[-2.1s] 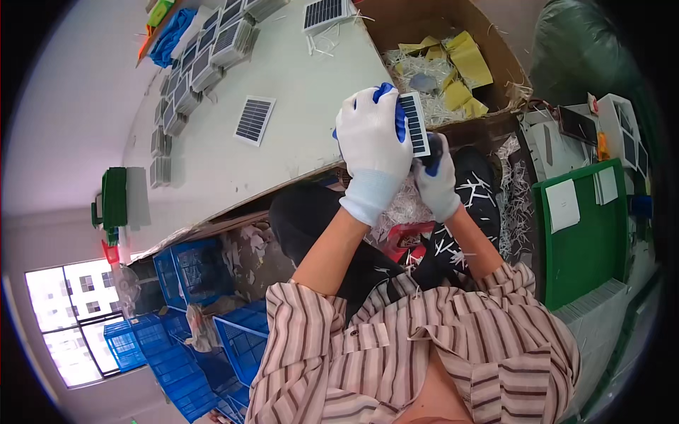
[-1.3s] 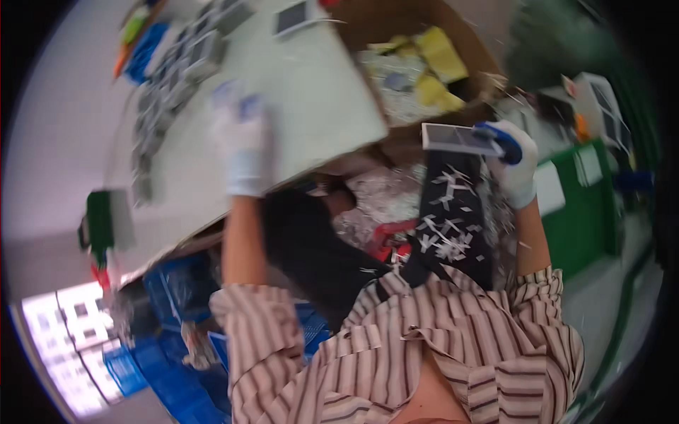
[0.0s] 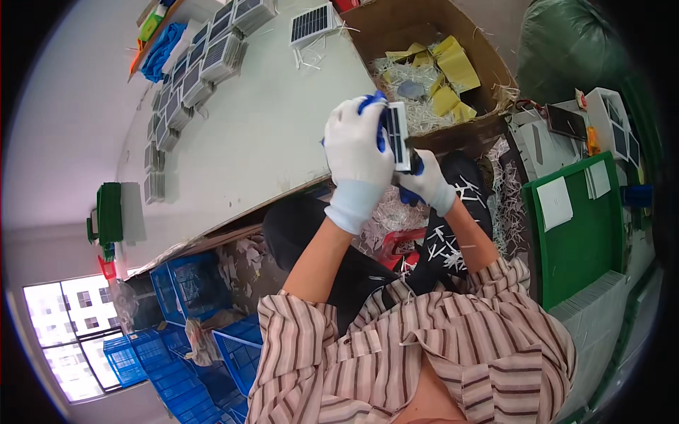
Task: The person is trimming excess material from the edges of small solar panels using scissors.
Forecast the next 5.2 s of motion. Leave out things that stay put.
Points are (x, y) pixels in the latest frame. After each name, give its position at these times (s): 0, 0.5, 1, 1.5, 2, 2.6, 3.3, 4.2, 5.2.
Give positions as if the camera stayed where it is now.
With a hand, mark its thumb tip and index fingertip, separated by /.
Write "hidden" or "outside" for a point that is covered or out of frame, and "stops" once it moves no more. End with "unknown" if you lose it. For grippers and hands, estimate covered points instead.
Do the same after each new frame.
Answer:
utility knife with black handle: (414, 162) (392, 216) (409, 183) (425, 148) (422, 156) (419, 166) hidden hidden (559, 220)
small solar panel: (393, 136) (404, 133) (401, 131) (398, 132) (402, 127) (398, 135) (385, 131) (398, 129) (525, 202)
left hand: (376, 129)/(380, 104) (393, 129)/(393, 100) (394, 130)/(392, 99) (383, 128)/(378, 101) (387, 126)/(382, 98) (381, 124)/(385, 100) (386, 128)/(371, 95) (387, 129)/(388, 100) (494, 209)/(503, 187)
right hand: (389, 177)/(390, 169) (385, 229)/(382, 210) (390, 104)/(375, 103) (396, 160)/(394, 148) (384, 123)/(394, 108) (391, 173)/(390, 165) (393, 125)/(388, 117) (380, 117)/(384, 107) (528, 220)/(531, 213)

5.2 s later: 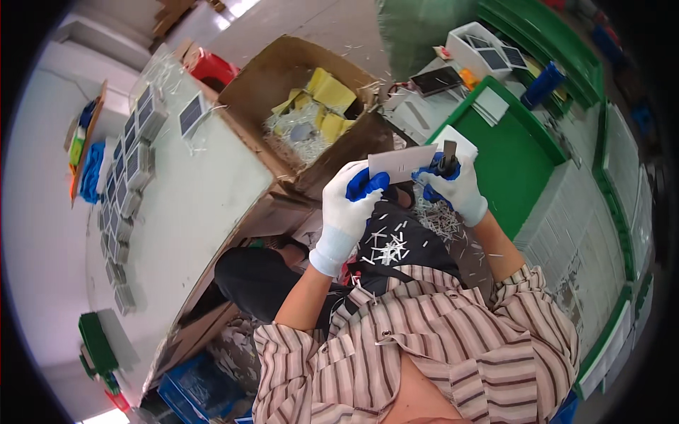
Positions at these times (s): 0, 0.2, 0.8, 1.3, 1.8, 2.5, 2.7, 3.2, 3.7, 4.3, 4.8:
utility knife with black handle: (449, 159) (465, 173) (476, 132) (420, 188) (407, 154) (410, 153) (406, 160) (367, 176) (377, 184) (375, 183) (366, 186)
small solar panel: (402, 164) (426, 172) (455, 153) (458, 149) hidden hidden hidden hidden hidden hidden hidden
stack of white-backed panels: (459, 145) (459, 145) (459, 145) (459, 145) (440, 162) (450, 161) (463, 163) (541, 149) (543, 157) (545, 156) (552, 159)
left hand: (380, 187)/(379, 166) (404, 187)/(406, 170) (407, 218)/(411, 200) (422, 213)/(425, 203) (421, 163)/(419, 168) (427, 165)/(422, 170) (417, 175)/(417, 178) (383, 202)/(386, 204) (392, 213)/(396, 211) (390, 212)/(394, 213) (383, 213)/(388, 215)
right hand: (418, 177)/(421, 170) (441, 182)/(444, 176) (465, 146)/(472, 139) (420, 166)/(428, 158) (427, 144)/(446, 139) (443, 163)/(438, 162) (460, 158)/(459, 149) (532, 159)/(543, 131) (538, 173)/(545, 141) (535, 161)/(558, 142) (523, 160)/(520, 149)

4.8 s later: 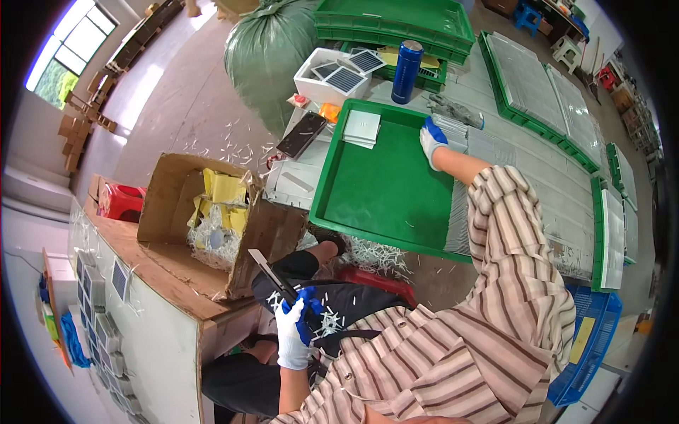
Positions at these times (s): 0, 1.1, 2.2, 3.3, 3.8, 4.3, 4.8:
utility knife with black handle: (277, 280) (274, 297) (266, 303) (278, 265) (135, 285) (114, 299) (118, 302)
left hand: (303, 296)/(310, 293) (301, 311)/(307, 305) (300, 330)/(297, 318) (138, 362)/(129, 360) (128, 355)/(124, 351) (127, 357)/(126, 350) (111, 343)/(118, 339)
right hand: (422, 152)/(415, 142) (428, 150)/(424, 142) (271, 315)/(266, 309) (262, 247)/(259, 249) (115, 286)/(117, 284) (110, 307)/(113, 306) (112, 311)/(116, 312)

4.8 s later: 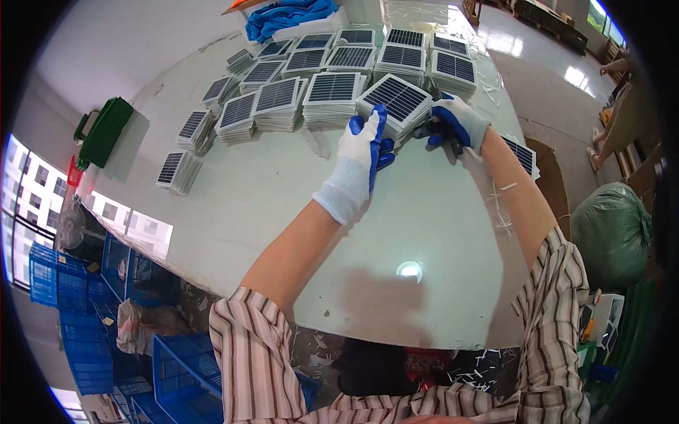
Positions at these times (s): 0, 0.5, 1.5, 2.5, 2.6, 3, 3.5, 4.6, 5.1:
utility knife with black handle: (447, 127) (448, 176) (524, 304) (509, 327) (503, 318) (500, 321) (502, 305) (492, 324) (459, 345)
stack of solar panels: (394, 106) (389, 149) (356, 216) (372, 229) stops
small solar panel: (395, 100) (389, 143) (386, 223) (467, 268) (529, 330) (530, 337) (535, 337) stops
left hand: (382, 110)/(378, 117) (365, 156)/(370, 158) (382, 223)/(348, 169) (447, 240)/(465, 211) (481, 311)/(509, 295) (505, 312)/(521, 292) (511, 308)/(523, 291) (511, 307)/(525, 286) (510, 311)/(529, 295)
right hand: (428, 112)/(423, 117) (430, 159)/(430, 165) (522, 303)/(500, 292) (499, 338)/(499, 327) (495, 329)/(495, 319) (514, 313)/(488, 319) (492, 302)/(501, 292) (513, 296)/(492, 288) (466, 346)/(452, 330)

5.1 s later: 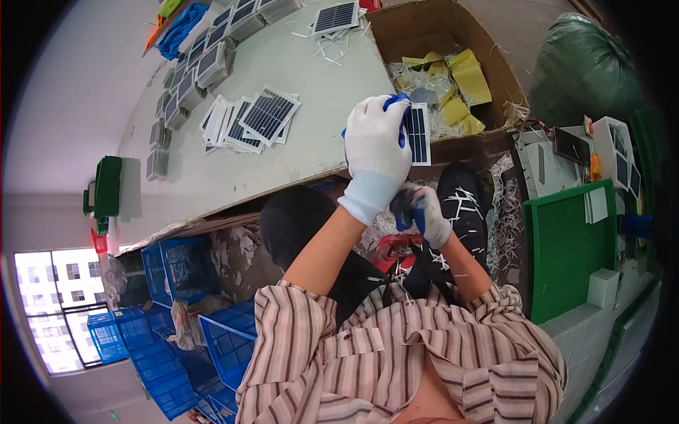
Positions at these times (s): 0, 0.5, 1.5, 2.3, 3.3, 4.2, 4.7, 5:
utility knife with black handle: (408, 204) (419, 189) (441, 159) (433, 166) (442, 180) (428, 98) (428, 164) (446, 140)
left hand: (400, 132)/(405, 105) (403, 132)/(406, 104) (395, 141)/(386, 104) (398, 132)/(400, 103) (395, 131)/(394, 102) (409, 136)/(407, 105) (395, 138)/(402, 112) (400, 136)/(401, 107)
right hand: (409, 200)/(398, 192) (396, 115)/(395, 105) (438, 157)/(433, 147) (415, 173)/(426, 150) (415, 184)/(413, 165) (435, 112)/(410, 106) (438, 162)/(420, 164) (430, 150)/(432, 128)

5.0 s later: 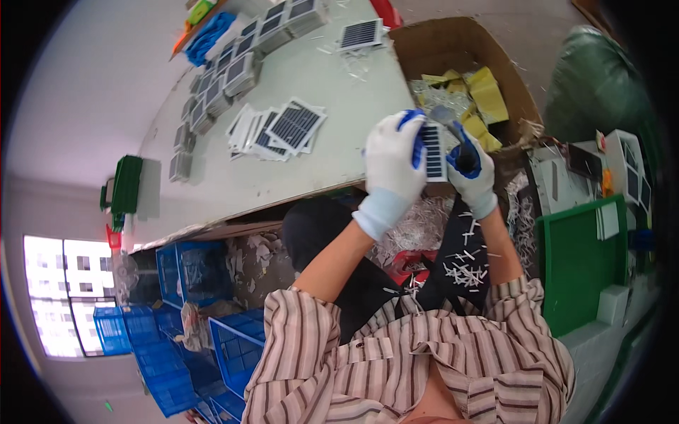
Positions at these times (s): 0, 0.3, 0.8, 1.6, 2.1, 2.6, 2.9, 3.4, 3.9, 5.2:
utility knife with black handle: (464, 154) (536, 166) (601, 245) (453, 160) (429, 167) (442, 154) (442, 116) (449, 171) (426, 225) (472, 188)
small solar panel: (429, 152) (487, 154) (578, 242) (559, 238) stops
small solar panel: (295, 124) (295, 124) (306, 121) (438, 148) (425, 145) (428, 150) stops
left hand: (420, 148)/(422, 120) (356, 133)/(332, 97) (326, 134)/(332, 108) (420, 144)/(424, 118) (415, 142)/(413, 117) (416, 150)/(415, 122) (428, 151)/(430, 119) (415, 150)/(418, 121) (414, 143)/(417, 118) (418, 148)/(421, 123)
right hand: (449, 163)/(450, 142) (497, 171)/(500, 160) (587, 240)/(588, 243) (451, 160)/(443, 160) (420, 166)/(431, 147) (419, 151)/(426, 136) (427, 130)/(426, 127) (457, 163)/(437, 164) (421, 215)/(411, 212) (477, 186)/(494, 182)

